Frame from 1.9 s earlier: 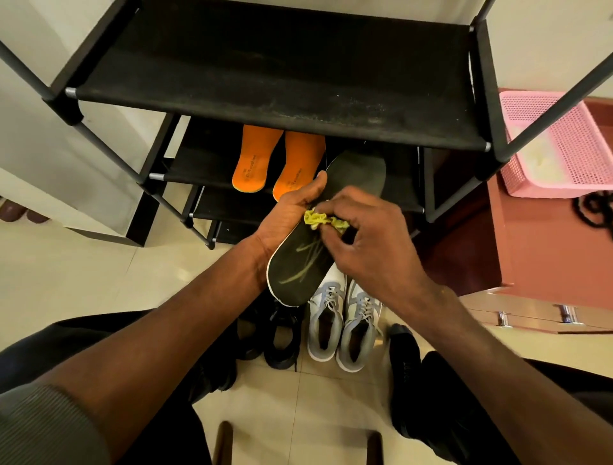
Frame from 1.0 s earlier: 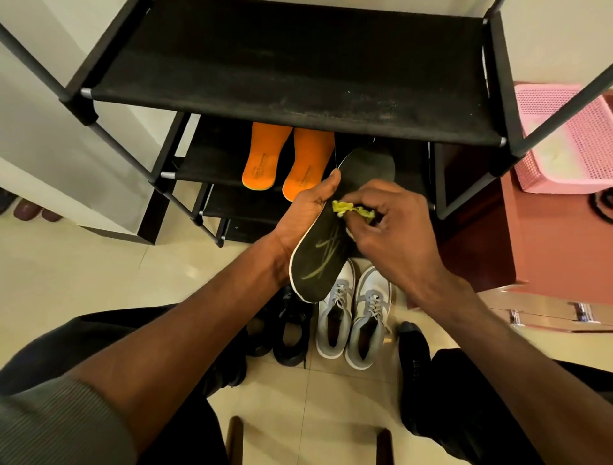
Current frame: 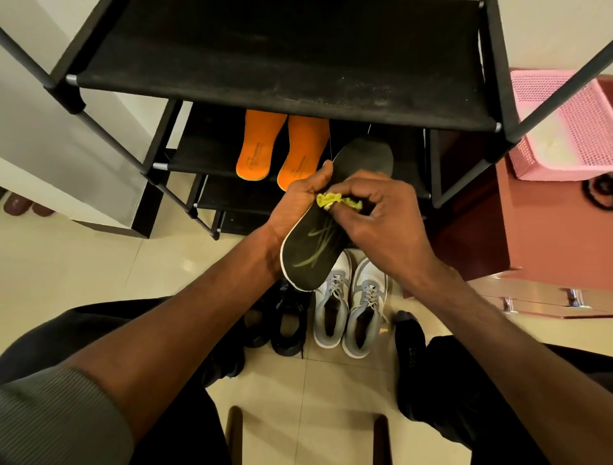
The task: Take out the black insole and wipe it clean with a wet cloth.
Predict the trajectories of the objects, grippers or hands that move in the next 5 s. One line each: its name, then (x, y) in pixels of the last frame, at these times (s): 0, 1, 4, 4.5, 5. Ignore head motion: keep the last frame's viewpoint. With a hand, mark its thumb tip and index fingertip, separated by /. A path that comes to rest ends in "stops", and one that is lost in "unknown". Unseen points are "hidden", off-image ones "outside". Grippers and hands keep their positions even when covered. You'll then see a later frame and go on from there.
black insole: (334, 214) (334, 212) hidden hidden (350, 214)
yellow cloth: (336, 201) (332, 200) (319, 203) (312, 205) (371, 171)
left hand: (341, 165)/(378, 183) (327, 162)/(364, 186) unknown
right hand: (335, 201)/(325, 192) (331, 201)/(322, 187) (324, 208)/(318, 192) (316, 209)/(309, 194) (372, 173)/(362, 159)

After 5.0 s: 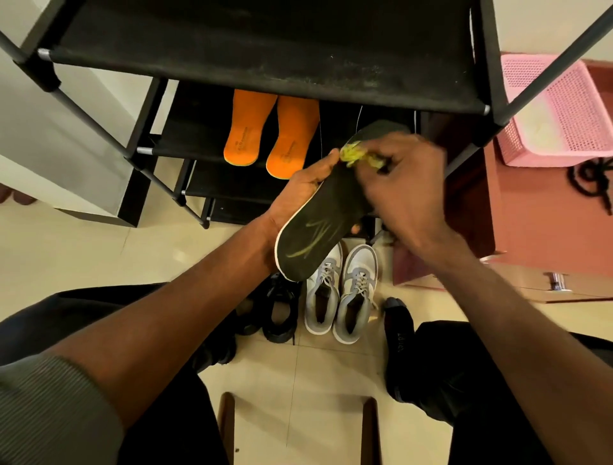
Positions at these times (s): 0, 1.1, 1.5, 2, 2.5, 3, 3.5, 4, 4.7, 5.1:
black insole: (338, 198) (323, 193) (326, 186) (353, 171) (339, 164) (340, 170) (343, 179) (341, 170) (341, 163) (350, 159)
yellow cloth: (359, 154) (329, 179) (346, 177) (376, 160) (337, 190) (336, 197) (376, 168) (352, 183) (356, 178) (358, 172)
left hand: (335, 161)/(371, 172) (318, 148)/(352, 155) (317, 140)/(345, 150) (338, 155)/(363, 170) (318, 152)/(341, 157) (322, 157)/(346, 162) (333, 166)/(357, 179) (328, 163)/(353, 170) (324, 156)/(350, 161) (332, 153)/(365, 164)
right hand: (361, 156)/(351, 142) (331, 181)/(318, 169) (345, 180)/(337, 168) (375, 161)/(368, 148) (333, 193)/(327, 181) (337, 198)/(327, 189) (376, 171)/(363, 159) (353, 185)/(343, 175) (355, 180)/(347, 169) (359, 174)/(350, 161)

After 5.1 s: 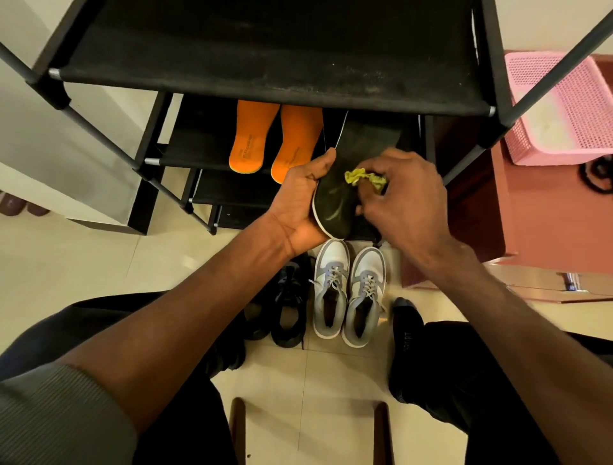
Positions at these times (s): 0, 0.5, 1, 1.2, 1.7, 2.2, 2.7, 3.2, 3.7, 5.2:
black insole: (354, 165) (346, 164) (358, 167) (354, 166) (351, 164) (355, 165) (349, 166) (348, 162) (340, 160) (355, 163)
yellow cloth: (363, 177) (330, 204) (352, 171) (322, 198) (357, 175) (352, 185) (334, 213) (348, 193) (333, 207) (336, 198)
left hand: (337, 159)/(370, 169) (330, 159)/(361, 167) (340, 162)/(371, 177) (331, 158)/(375, 181) (333, 162)/(363, 167) (335, 165)/(357, 172) (334, 156)/(361, 161) (333, 150)/(364, 156) (326, 147)/(354, 154) (343, 150)/(380, 164)
right hand: (364, 179)/(355, 166) (332, 207)/(318, 198) (350, 173)/(342, 163) (323, 203)/(315, 188) (355, 175)/(348, 164) (350, 188)/(341, 181) (334, 215)/(323, 207) (344, 195)/(335, 187) (332, 207)/(319, 198) (337, 201)/(327, 188)

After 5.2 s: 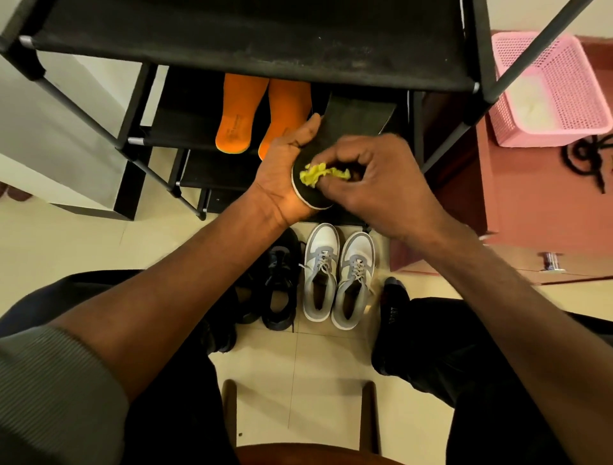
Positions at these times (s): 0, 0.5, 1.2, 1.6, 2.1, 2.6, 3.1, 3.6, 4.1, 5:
black insole: (340, 139) (341, 141) (344, 143) (346, 148) (351, 143) (355, 145) (357, 142) (347, 144) (343, 171) (332, 163)
yellow cloth: (321, 174) (331, 182) (344, 180) (327, 196) (346, 171) (347, 159) (356, 157) (351, 164) (335, 190) (315, 191)
left hand: (329, 126)/(365, 140) (331, 128)/(373, 140) (336, 129)/(376, 137) (336, 133)/(373, 148) (344, 133)/(380, 143) (346, 133)/(384, 149) (342, 133)/(376, 141) (335, 137)/(369, 143) (343, 145)/(375, 155) (323, 139)/(367, 151)
right hand: (322, 177)/(312, 164) (332, 181)/(322, 168) (341, 181)/(329, 167) (327, 196)/(312, 185) (348, 171)/(334, 158) (349, 158)/(337, 144) (355, 157)/(344, 142) (349, 165)/(343, 153) (336, 194)/(326, 180) (317, 197)/(309, 185)

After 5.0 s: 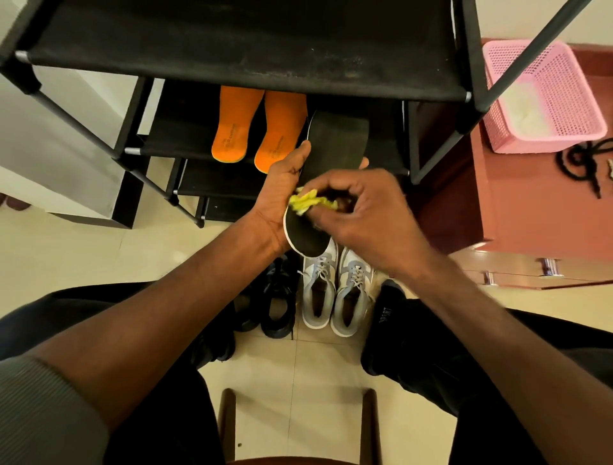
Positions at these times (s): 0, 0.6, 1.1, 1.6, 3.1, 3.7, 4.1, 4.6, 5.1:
black insole: (327, 173) (326, 176) (312, 198) (314, 211) (321, 204) (320, 201) (303, 188) (309, 185) (303, 172)
yellow cloth: (309, 201) (298, 218) (347, 175) (360, 149) (362, 155) (356, 165) (312, 200) (299, 218) (292, 224)
left hand: (317, 149)/(360, 162) (318, 156)/(348, 165) (318, 161)/(320, 155) (328, 163)/(357, 169) (326, 155)/(353, 168) (316, 149)/(345, 161) (302, 151)/(331, 154) (292, 140)/(316, 141) (279, 129)/(336, 145)
right hand: (312, 208)/(303, 196) (304, 224)/(289, 213) (348, 181)/(338, 168) (358, 152)/(352, 138) (362, 157)/(351, 141) (356, 172)/(341, 162) (314, 204)/(298, 194) (308, 221)/(293, 214) (294, 230)/(283, 220)

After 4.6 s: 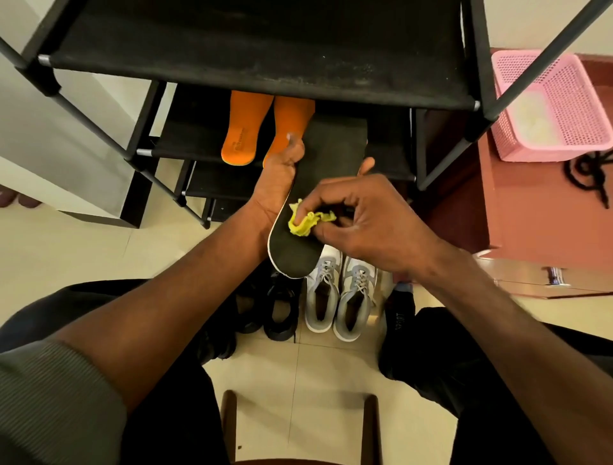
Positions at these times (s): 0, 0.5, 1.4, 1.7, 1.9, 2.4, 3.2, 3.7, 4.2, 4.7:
black insole: (317, 189) (312, 176) (307, 187) (316, 189) (319, 182) (369, 169) (385, 137) (392, 137) stops
yellow cloth: (306, 221) (300, 226) (375, 200) (354, 222) (354, 231) (382, 210) (386, 194) (381, 196) (374, 182) (362, 198)
left hand: (302, 145)/(325, 146) (289, 133)/(344, 150) (305, 151)/(321, 156) (315, 161)/(319, 160) (318, 154)/(318, 154) (350, 164)/(348, 171) (368, 165)/(359, 174) (359, 163)/(317, 151) (356, 167)/(321, 158) (356, 197)/(355, 192)
right hand: (315, 224)/(301, 216) (302, 233)/(291, 223) (373, 199)/(365, 180) (355, 225)/(346, 221) (343, 217)/(341, 221) (370, 188)/(376, 195) (385, 181)/(388, 190) (382, 183)/(384, 180) (377, 172)/(375, 174) (371, 186)/(371, 184)

